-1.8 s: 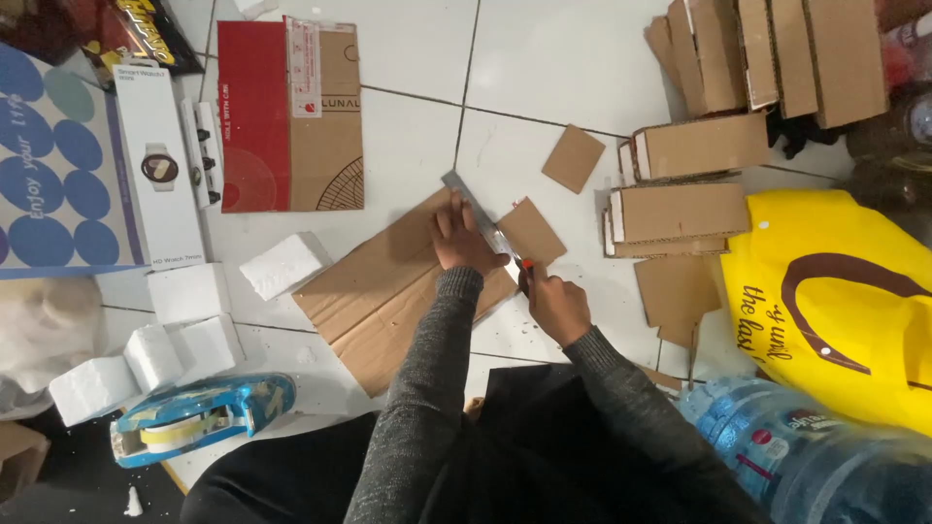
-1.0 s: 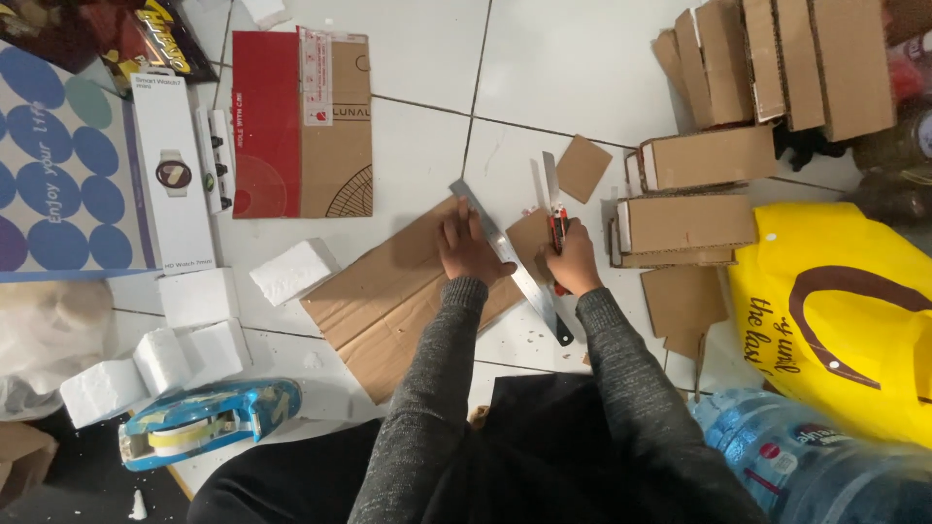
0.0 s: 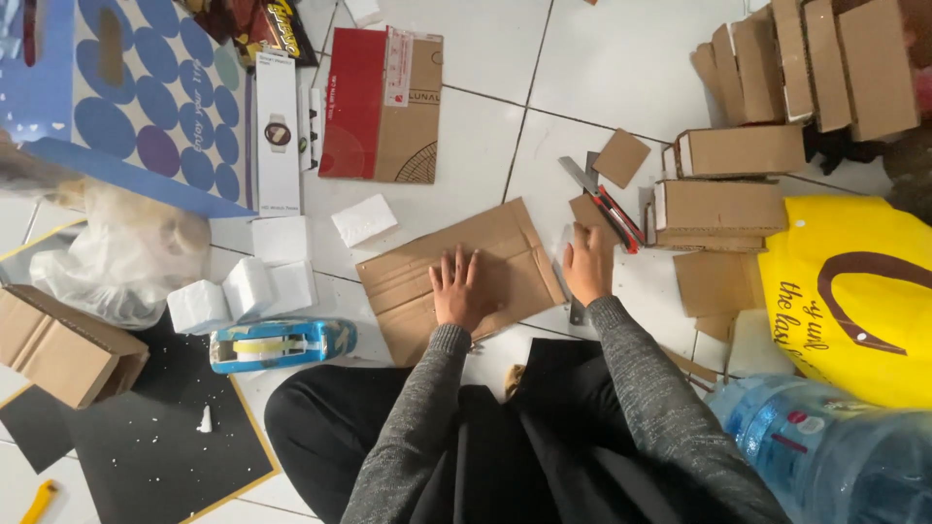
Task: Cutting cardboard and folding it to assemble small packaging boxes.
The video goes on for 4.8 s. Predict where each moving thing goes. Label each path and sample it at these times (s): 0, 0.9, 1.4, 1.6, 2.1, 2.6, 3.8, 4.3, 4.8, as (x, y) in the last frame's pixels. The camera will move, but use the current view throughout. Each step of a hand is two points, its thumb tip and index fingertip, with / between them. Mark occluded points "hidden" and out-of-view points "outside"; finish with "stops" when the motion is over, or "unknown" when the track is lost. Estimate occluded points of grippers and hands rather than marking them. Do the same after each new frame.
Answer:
creased brown cardboard sheet: (459, 279) (474, 288) (510, 288) (528, 296) (514, 301) (499, 327) (547, 232) (524, 256) (515, 288)
metal ruler: (571, 250) (591, 262) stops
left hand: (499, 309)/(478, 251) (518, 326)/(478, 256) (522, 311)/(468, 245) (492, 264)/(461, 223) (456, 250)/(451, 264) (452, 262)/(442, 273) (485, 270)/(468, 261) (465, 273)/(463, 279) (469, 284)/(457, 303)
right hand: (569, 246)/(574, 226) (524, 235)/(535, 240) (541, 225)/(544, 223) (528, 244)/(541, 219) (549, 291)/(567, 278) (534, 302)/(550, 297) (553, 282)/(565, 291) (579, 266)/(567, 279) (510, 306)/(537, 234)

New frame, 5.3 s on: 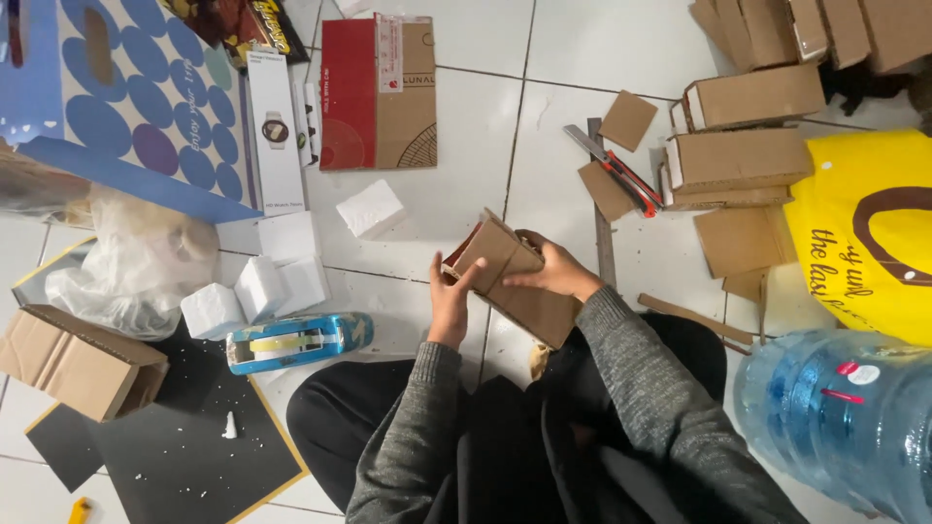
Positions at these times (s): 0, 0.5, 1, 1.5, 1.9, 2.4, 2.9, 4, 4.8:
creased brown cardboard sheet: (513, 277) (489, 289) (477, 290) (469, 279) (430, 273) (293, 281) (292, 234) (488, 295) (491, 303)
white foam block: (370, 210) (370, 210) (370, 210) (370, 210) (370, 210) (370, 210) (430, 185) (487, 321) (483, 318)
left hand: (491, 258)/(436, 256) (496, 337)/(446, 254) (485, 340)/(445, 263) (466, 322)/(410, 243) (467, 332)/(376, 257) (286, 310)/(194, 281) (368, 283)/(234, 247) (520, 367)/(436, 283) (513, 358)/(445, 291)
right hand: (492, 290)/(509, 234) (514, 320)/(514, 228) (484, 325)/(471, 255) (477, 322)/(482, 251) (432, 332)/(456, 250) (412, 215)/(378, 177) (453, 209)/(465, 149) (498, 328)/(491, 291) (500, 326)/(504, 300)

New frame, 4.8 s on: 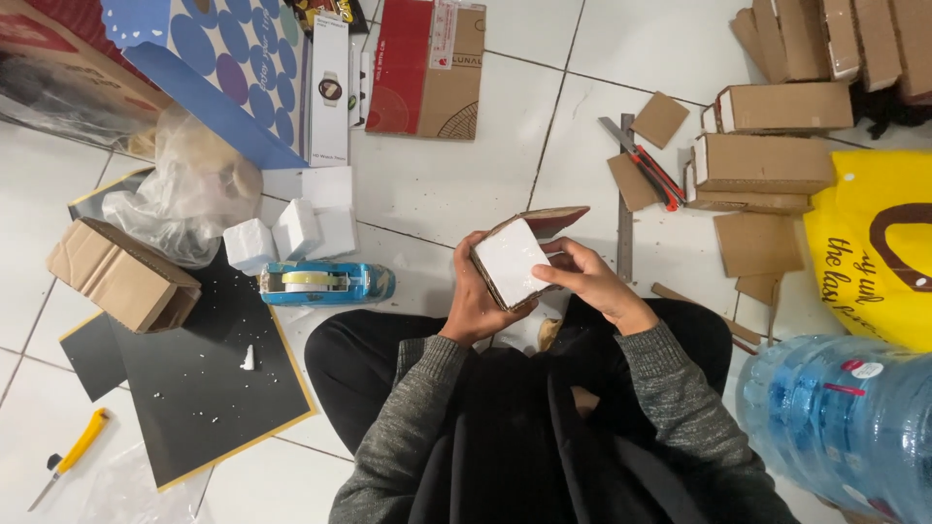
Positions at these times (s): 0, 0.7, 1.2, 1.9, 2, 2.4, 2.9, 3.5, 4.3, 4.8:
left hand: (534, 308)/(478, 237) (539, 306)/(503, 250) (537, 305)/(503, 251) (535, 301)/(498, 249) (535, 302)/(500, 249) (534, 308)/(499, 248) (526, 296)/(516, 206) (536, 284)/(522, 241) (512, 318)/(530, 229) (517, 286)/(509, 229)
right hand: (528, 270)/(533, 251) (545, 241)/(551, 190) (533, 250)/(544, 211) (568, 288)/(543, 228) (561, 299)/(545, 234) (542, 288)/(548, 247) (544, 283)/(541, 249) (540, 281)/(543, 240) (537, 278)/(540, 248) (532, 270)/(538, 260)

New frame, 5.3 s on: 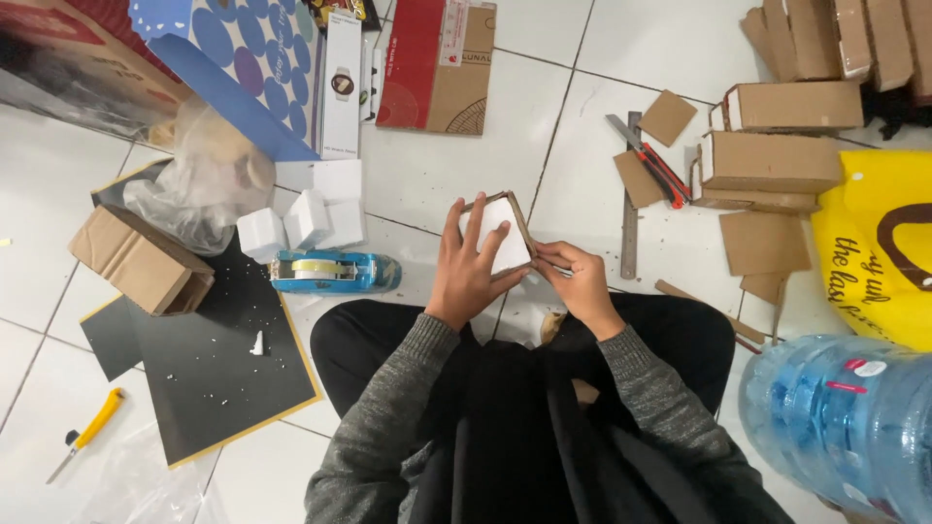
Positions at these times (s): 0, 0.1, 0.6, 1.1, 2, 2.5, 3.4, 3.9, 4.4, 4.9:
creased brown cardboard sheet: (502, 236) (503, 235) (502, 233) (497, 231) (494, 228) (493, 227) (500, 233) (515, 255) (522, 247) (512, 238)
white foam block: (498, 236) (498, 235) (499, 234) (492, 232) (489, 230) (490, 227) (481, 237) (467, 265) (451, 258) (452, 277)
left hand: (532, 267)/(506, 225) (533, 267)/(507, 224) (536, 264)/(497, 214) (534, 266)/(519, 237) (521, 261)/(524, 254) (523, 275)/(518, 250) (513, 254)/(501, 216) (493, 266)/(465, 244) (460, 247)/(453, 249) (455, 271)/(446, 258)
right hand: (532, 259)/(531, 246) (531, 260)/(530, 249) (531, 263)/(531, 247) (525, 263)/(528, 243) (525, 261)/(528, 241) (525, 258)/(529, 237) (514, 245)/(512, 235) (491, 252)/(479, 239) (465, 243)/(462, 235) (456, 269)/(454, 261)

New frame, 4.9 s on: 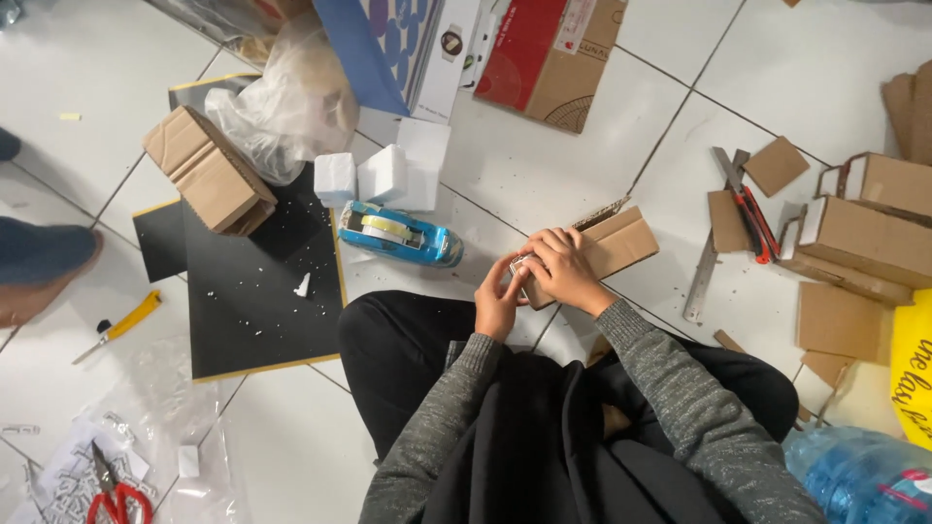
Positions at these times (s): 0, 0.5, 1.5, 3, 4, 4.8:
creased brown cardboard sheet: (594, 250) (543, 242) (545, 234) (556, 234) (579, 238) (581, 240)
left hand: (527, 268)/(519, 252) (498, 280)/(484, 272) (498, 273)/(483, 275) (524, 279)/(494, 268) (537, 281)/(523, 273) (535, 276)/(523, 275)
right hand: (525, 265)/(525, 256) (449, 229)/(447, 223) (475, 256)/(487, 257) (515, 266)/(520, 268) (545, 276)/(557, 278) (542, 288)/(563, 279)

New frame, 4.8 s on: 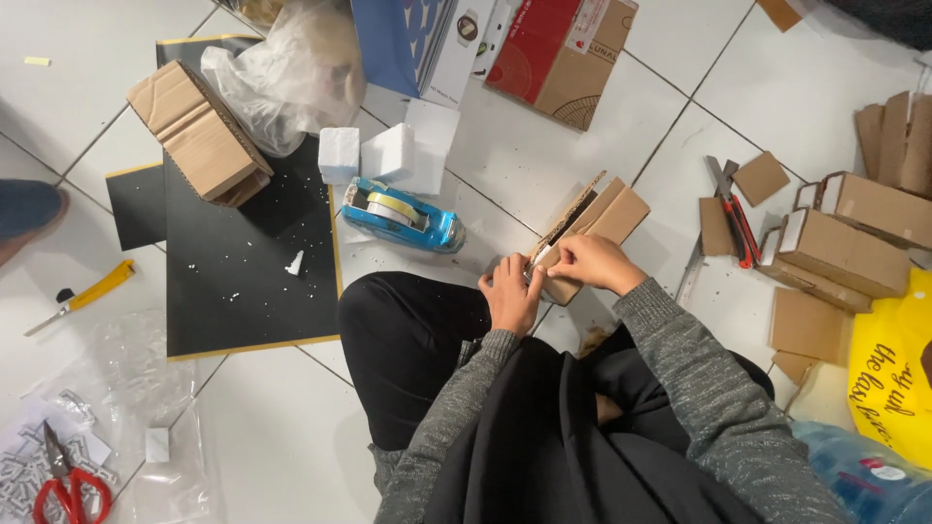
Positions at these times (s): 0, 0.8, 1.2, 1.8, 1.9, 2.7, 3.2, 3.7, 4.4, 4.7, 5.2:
creased brown cardboard sheet: (594, 233) (576, 217) (576, 228) stops
strip of clear tape: hidden hidden hidden (465, 235) (468, 235) (484, 218) (573, 199) (585, 199) (589, 210) (589, 214) (585, 218)
left hand: (543, 267)/(529, 266) (534, 251)/(516, 247) (459, 245)/(456, 237) (447, 219)/(435, 252) (453, 220)/(440, 255) (455, 223)/(441, 253) (556, 208)/(570, 191) (583, 200)/(598, 192) (594, 216)/(596, 213) (593, 217)/(594, 215) (578, 217)/(577, 216)
right hand: (549, 279)/(569, 271) (537, 263)/(559, 254) (488, 222)/(492, 224) (473, 236)/(481, 239) (477, 240)/(485, 243) (497, 218)/(508, 218) (581, 208)/(579, 212) (597, 194)/(589, 204) (597, 210)/(589, 215) (599, 217)/(591, 222) (597, 222)/(592, 226)

